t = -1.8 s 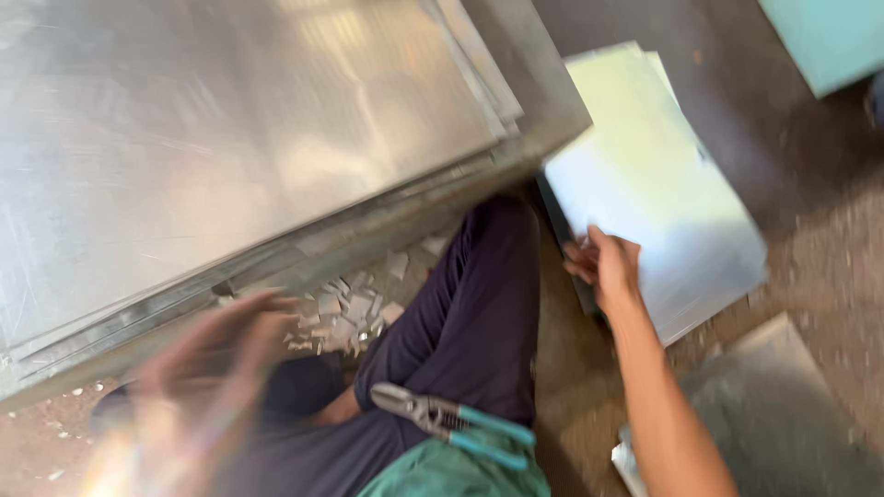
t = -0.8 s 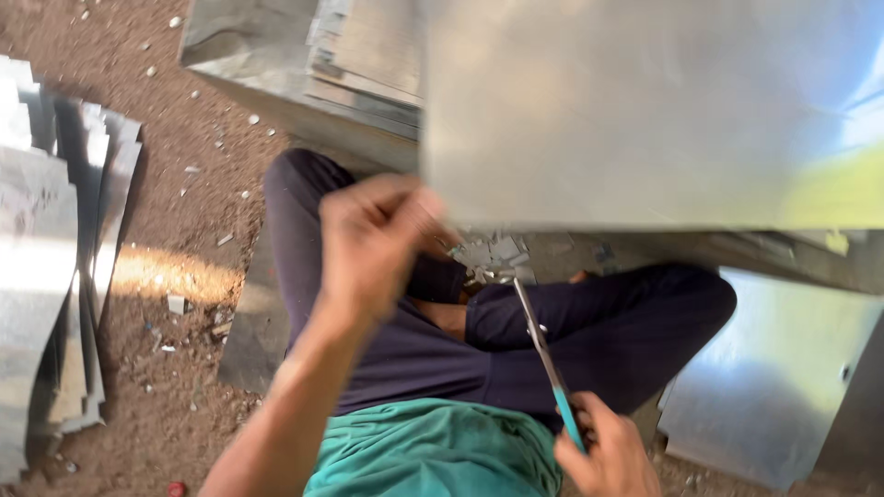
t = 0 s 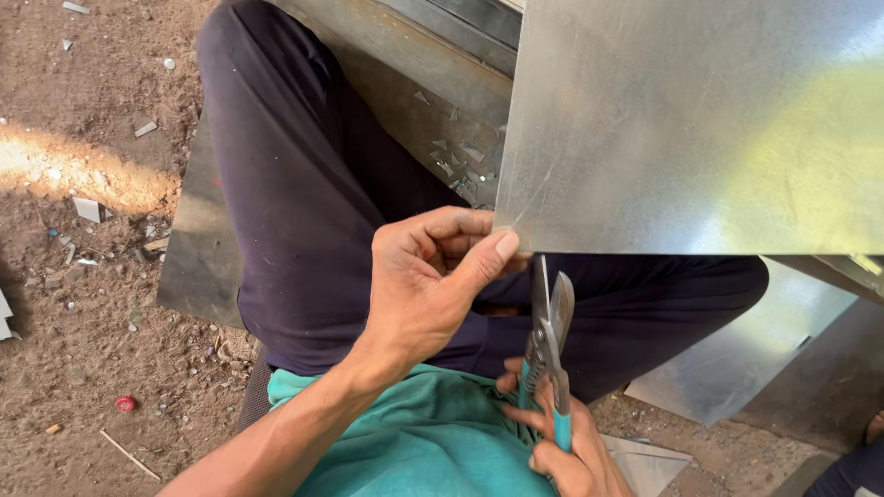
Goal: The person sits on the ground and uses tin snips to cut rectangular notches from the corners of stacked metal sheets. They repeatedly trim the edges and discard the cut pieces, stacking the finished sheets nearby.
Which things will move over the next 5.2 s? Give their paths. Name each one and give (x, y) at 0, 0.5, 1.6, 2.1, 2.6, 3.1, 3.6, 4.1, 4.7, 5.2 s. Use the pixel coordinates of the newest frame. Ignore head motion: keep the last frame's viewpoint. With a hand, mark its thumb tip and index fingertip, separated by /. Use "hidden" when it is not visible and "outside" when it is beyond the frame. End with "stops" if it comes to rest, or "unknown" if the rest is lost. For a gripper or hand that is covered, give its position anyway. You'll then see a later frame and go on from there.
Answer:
teal-handled tin snips: (544, 352) (540, 322) (603, 349) (604, 342) (619, 357) (558, 333) (551, 310) (610, 376) (628, 337) (642, 368)
slotted metal sheet: (704, 110) (684, 126) (557, 128) (589, 131) (605, 108) (726, 147) (705, 150) (723, 156) (574, 118) (511, 89)
left hand: (508, 238)/(518, 227) (502, 243)/(510, 230) (653, 288)/(646, 277) (686, 283)/(668, 271) (633, 252)/(618, 227) (518, 243)/(523, 234) (520, 240)/(527, 230) (617, 165)/(582, 221) (672, 278)/(664, 269) (708, 271)/(688, 261)
right hand: (542, 454)/(511, 353) (528, 408)/(507, 357) (564, 423)/(557, 351) (580, 398)/(576, 382) (598, 409)/(594, 401) (546, 437)/(519, 365) (537, 394)/(520, 357) (598, 438)/(571, 384) (591, 407)/(579, 361) (614, 406)/(609, 397)

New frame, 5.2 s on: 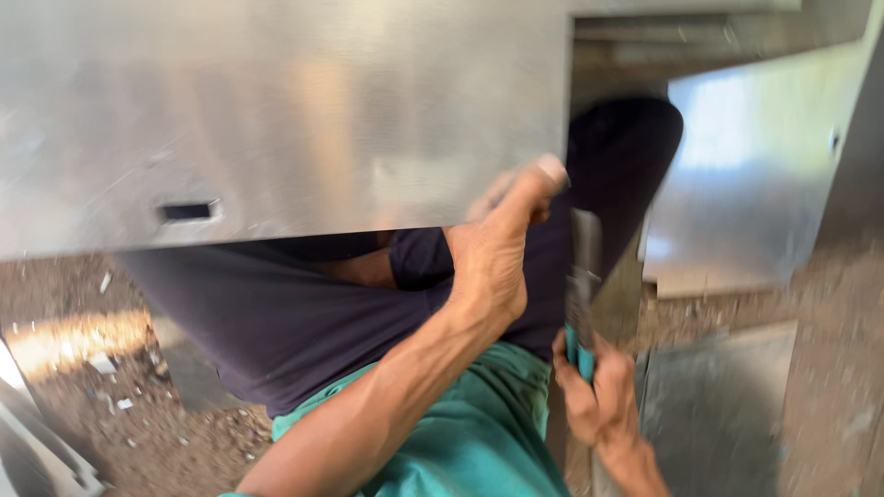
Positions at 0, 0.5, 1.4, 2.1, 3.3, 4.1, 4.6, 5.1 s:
teal-handled tin snips: (581, 297) (568, 297) (379, 282) (541, 290) (568, 305) (393, 276) (433, 275) (548, 268)
slotted metal sheet: (276, 104) (310, 99) (383, 88) (329, 111) (370, 95) (430, 80) (457, 87) (358, 92)
right hand: (566, 347)/(564, 339) (559, 368)/(546, 357) (438, 360)/(430, 349) (521, 378)/(504, 323) (564, 353)/(557, 349) (445, 369)/(426, 321) (479, 357)/(472, 346) (508, 357)/(492, 308)

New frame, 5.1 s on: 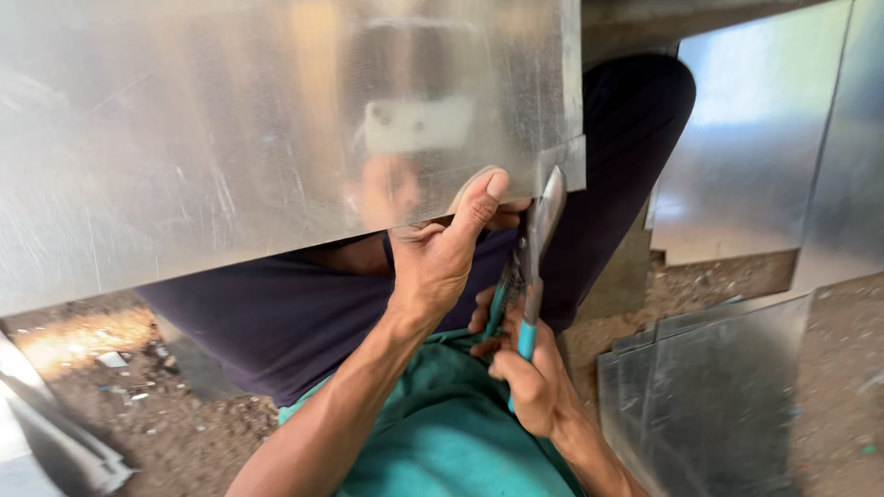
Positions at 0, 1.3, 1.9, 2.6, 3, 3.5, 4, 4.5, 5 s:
teal-handled tin snips: (529, 276) (522, 320) (471, 277) (455, 260) (481, 266) (498, 271) stops
slotted metal sheet: (290, 117) (340, 71) (731, 83) (746, 154) (731, 185) (697, 239) (732, 220) (754, 126) (754, 126)
slotted metal sheet: (849, 152) (849, 152) (849, 152) (849, 152) (849, 152) (865, 125) outside (758, 180) (879, 188)
left hand: (487, 197)/(492, 180) (459, 275)/(454, 250) (706, 243)/(692, 236) (703, 235)/(695, 202) (669, 258)/(662, 234) (642, 300)/(635, 294) (675, 268)/(673, 262) (729, 251)/(688, 243) (792, 222)/(772, 227)
right hand: (505, 367)/(484, 313) (507, 332)/(502, 323) (472, 339)/(475, 318) (466, 327)/(465, 303) (498, 329)/(495, 321) (827, 259)/(811, 256) outside (675, 323)/(665, 320) (737, 301)/(738, 307)

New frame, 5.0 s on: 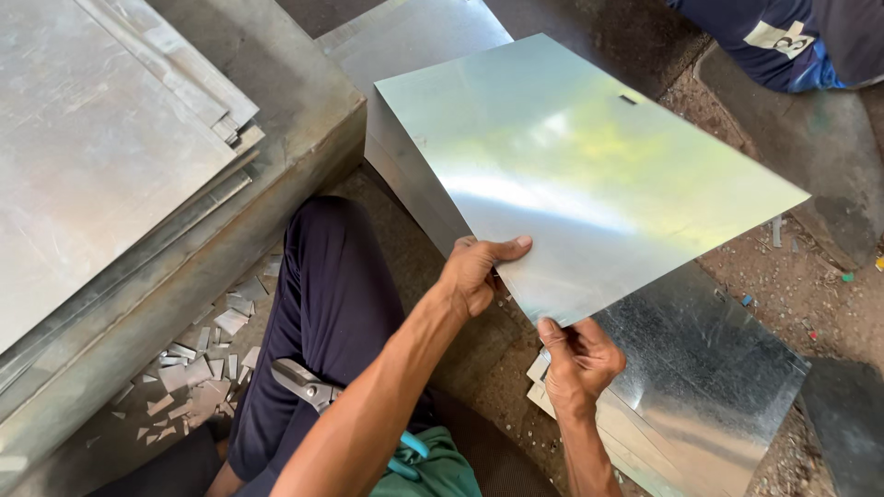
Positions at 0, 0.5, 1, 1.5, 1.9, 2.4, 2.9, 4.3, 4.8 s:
teal-handled tin snips: (326, 398) (326, 398) (326, 398) (326, 398) (348, 395) (285, 400) outside (221, 489) (277, 467)
slotted metal sheet: (573, 173) (523, 135) (95, 379) (16, 374) (33, 300) (49, 277) (49, 277) (90, 323) (93, 317)
left hand: (527, 242)/(526, 249) (539, 291)/(534, 270) (318, 396)/(312, 380) (262, 363)/(274, 334) outside outside/(100, 493) outside outside outside
right hand: (544, 324)/(549, 328) (563, 378)/(560, 367) (436, 322)/(424, 345) (389, 312)/(370, 330) (383, 449)/(413, 411) (328, 464)/(334, 452) outside outside outside/(322, 474)

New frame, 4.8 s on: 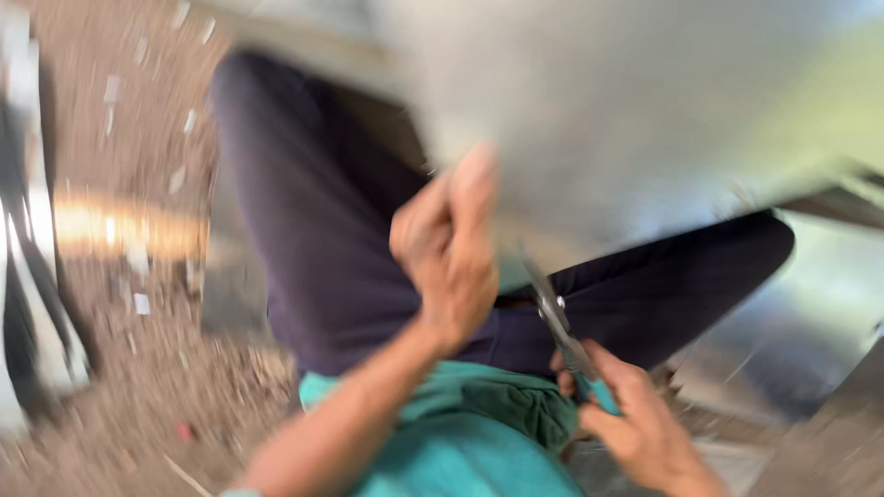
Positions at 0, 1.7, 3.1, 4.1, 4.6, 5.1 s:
teal-handled tin snips: (566, 338) (584, 340) (569, 352) (596, 315) (616, 321) (628, 342)
slotted metal sheet: (635, 104) (460, 91) (659, 109) (444, 111) (438, 101) (413, 98)
left hand: (481, 154)/(482, 202) (446, 187)/(465, 161) (522, 151)/(516, 188) (624, 245)/(614, 233) (483, 226)/(485, 200) (39, 119)/(102, 101)
right hand: (577, 405)/(556, 369) (573, 390)/(573, 382) (570, 412)/(551, 377) (573, 374)/(568, 363) (598, 378)/(592, 373) (607, 391)/(601, 386)

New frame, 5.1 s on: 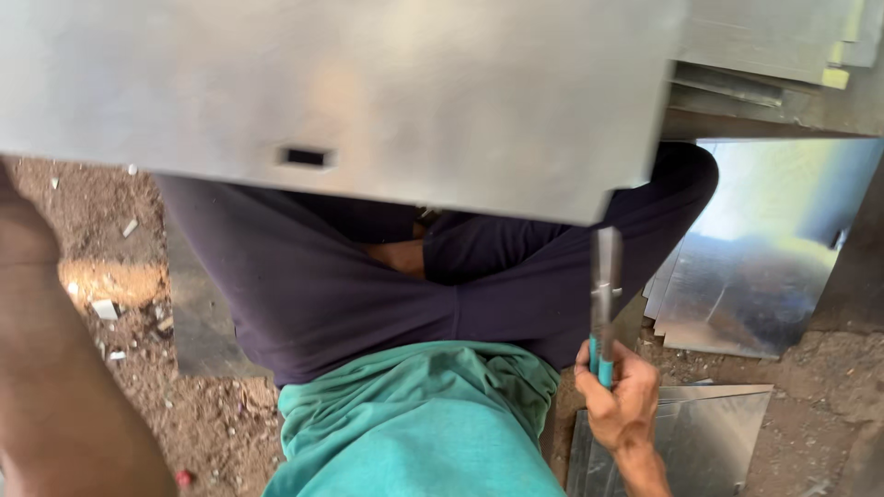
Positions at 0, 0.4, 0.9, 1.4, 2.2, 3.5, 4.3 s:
teal-handled tin snips: (604, 311) (498, 296) (443, 278) (471, 274) (534, 289) (476, 295) (456, 268)
slotted metal sheet: (338, 83) (482, 50) (423, 77) (423, 94) (372, 102) (508, 67) (445, 79)
left hand: outside/(28, 125) (356, 210)/(375, 203) (339, 225)/(350, 210) (297, 91)/(324, 147) (522, 209)/(519, 196) (356, 208)/(370, 201) (339, 141)/(347, 172)
right hand: (586, 364)/(581, 360) (504, 395)/(480, 351) (447, 373)/(430, 322) (482, 358)/(475, 346) (503, 365)/(493, 308) (484, 390)/(460, 336) (456, 342)/(449, 338)

